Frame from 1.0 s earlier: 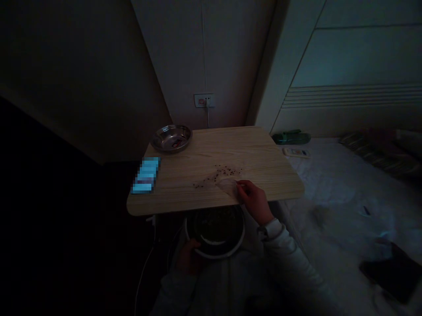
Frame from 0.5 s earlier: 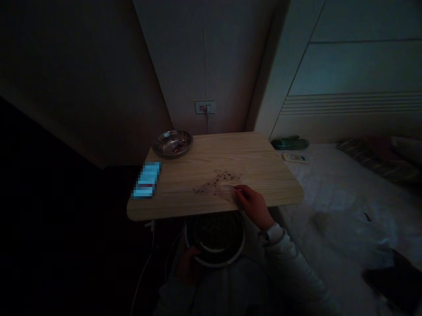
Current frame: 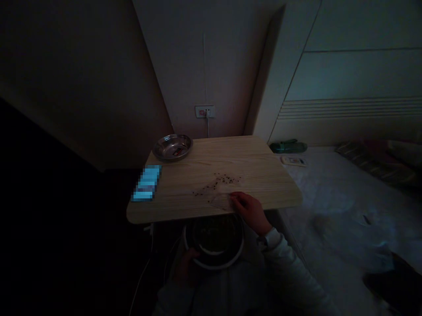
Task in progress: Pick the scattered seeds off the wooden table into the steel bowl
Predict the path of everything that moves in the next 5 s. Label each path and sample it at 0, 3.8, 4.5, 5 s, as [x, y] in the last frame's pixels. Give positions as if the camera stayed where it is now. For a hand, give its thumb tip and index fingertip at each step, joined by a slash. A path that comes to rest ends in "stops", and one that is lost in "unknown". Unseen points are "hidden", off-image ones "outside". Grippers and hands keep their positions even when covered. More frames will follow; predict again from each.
clear plastic protractor: [222, 201] [196, 197] stops
right hand: [232, 198]/[229, 197] [204, 195]/[202, 194] [207, 204]/[206, 203] [207, 202]/[206, 200]

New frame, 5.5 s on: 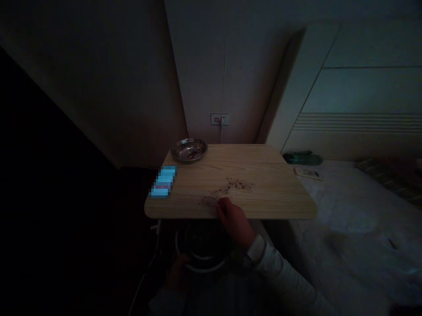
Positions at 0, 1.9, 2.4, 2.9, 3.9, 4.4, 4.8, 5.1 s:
clear plastic protractor: [210, 203] [236, 193] [223, 196] [223, 199] [223, 205] [224, 197] [219, 198] [217, 199]
steel bowl with green seeds: [203, 245] [221, 245] [216, 242] [217, 241] [218, 238] [217, 241] [211, 239] [210, 240]
left hand: [192, 258]/[190, 252] [210, 259]/[211, 246] [207, 257]/[206, 248] unknown
right hand: [217, 207]/[216, 207] [247, 191]/[244, 191] [232, 193]/[229, 195] [232, 197]/[229, 197] [230, 199]/[227, 201] [232, 194]/[229, 195] [228, 196]/[225, 196] [226, 196]/[224, 197]

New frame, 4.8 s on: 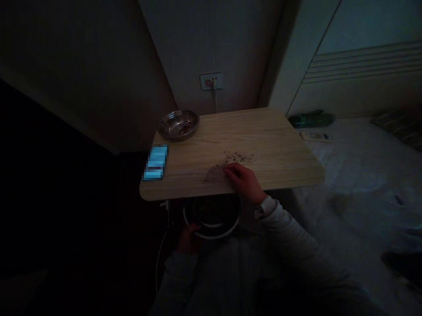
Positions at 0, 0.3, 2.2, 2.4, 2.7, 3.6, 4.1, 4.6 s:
clear plastic protractor: [216, 174] [214, 175] [215, 182] [215, 184] [214, 184] [212, 183] [210, 186] [210, 189]
right hand: [225, 171]/[222, 172] [223, 172]/[221, 172] [226, 183]/[223, 183] [226, 184]/[223, 184] [225, 185]/[222, 184] [221, 182]/[219, 182] [220, 185]/[218, 185] [220, 188]/[218, 189]

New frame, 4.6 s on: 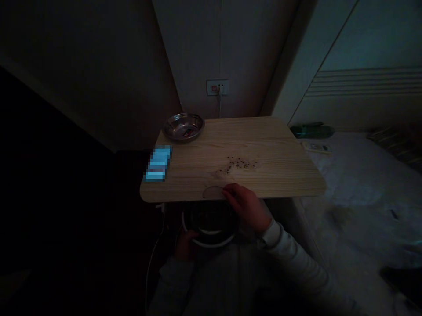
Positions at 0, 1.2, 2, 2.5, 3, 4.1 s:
clear plastic protractor: [214, 193] [205, 191] [234, 159] [235, 160] [229, 164] [230, 161]
steel bowl with green seeds: [210, 221] [210, 222] hidden hidden hidden [218, 222]
small dark seeds: [240, 164] [240, 164] [237, 163] [233, 165] [227, 170] [223, 173]
right hand: [224, 193]/[221, 193] [214, 193]/[213, 192] [245, 158]/[245, 160] [246, 158]/[246, 160] [240, 163]/[240, 164] [238, 162]/[238, 163]

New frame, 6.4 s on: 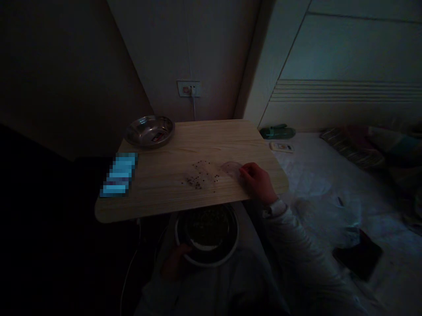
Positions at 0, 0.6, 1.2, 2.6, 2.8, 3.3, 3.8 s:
clear plastic protractor: [231, 169] [230, 173] [226, 178] [225, 188] [225, 190] [228, 193] [226, 190]
right hand: [241, 169]/[242, 171] [239, 174]/[239, 176] [236, 179]/[237, 180] [235, 188]/[237, 190] [235, 189]/[236, 191] [238, 194]/[239, 196] [235, 190]/[237, 192]

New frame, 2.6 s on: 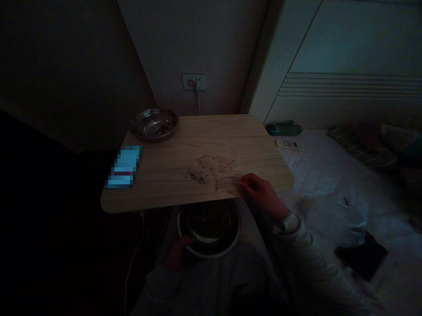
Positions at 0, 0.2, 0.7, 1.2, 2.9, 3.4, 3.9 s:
clear plastic protractor: [229, 183] [228, 185] [231, 189] [230, 185] [211, 176] [203, 170] [194, 173]
steel bowl with green seeds: [208, 226] [209, 226] [209, 226] [208, 226] [197, 224] stops
small dark seeds: [202, 174] [202, 174] [202, 174] [202, 174] [201, 177] [196, 179] [189, 185]
left hand: [194, 238]/[192, 232] [194, 238]/[194, 228] [195, 239]/[193, 235] [193, 238]/[192, 233] [183, 236]/[183, 228] [180, 236]/[179, 229] [179, 237]/[178, 230]
right hand: [239, 183]/[241, 185] [239, 184]/[240, 186] [242, 189]/[243, 191] [239, 185]/[240, 188] [218, 177]/[220, 179] [213, 169]/[215, 171] [203, 173]/[204, 174]

